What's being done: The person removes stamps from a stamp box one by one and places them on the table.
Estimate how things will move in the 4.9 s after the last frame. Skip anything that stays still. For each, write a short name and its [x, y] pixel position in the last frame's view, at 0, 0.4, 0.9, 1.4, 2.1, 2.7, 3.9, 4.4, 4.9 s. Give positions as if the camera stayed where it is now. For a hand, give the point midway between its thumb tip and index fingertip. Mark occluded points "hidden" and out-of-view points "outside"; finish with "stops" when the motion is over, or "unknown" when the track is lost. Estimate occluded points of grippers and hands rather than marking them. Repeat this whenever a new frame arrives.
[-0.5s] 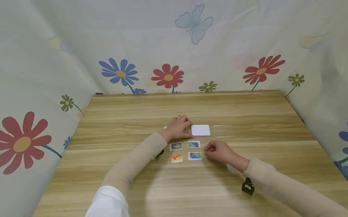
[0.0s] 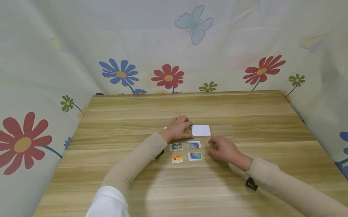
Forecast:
clear plastic box lid: [223, 131] [223, 131] [223, 131] [223, 131] [223, 131] [220, 131] [213, 129] [203, 130] [201, 130]
right hand: [205, 146] [208, 141] [212, 134] [215, 130] [218, 131] [216, 131] [209, 129] [201, 130] [197, 130]

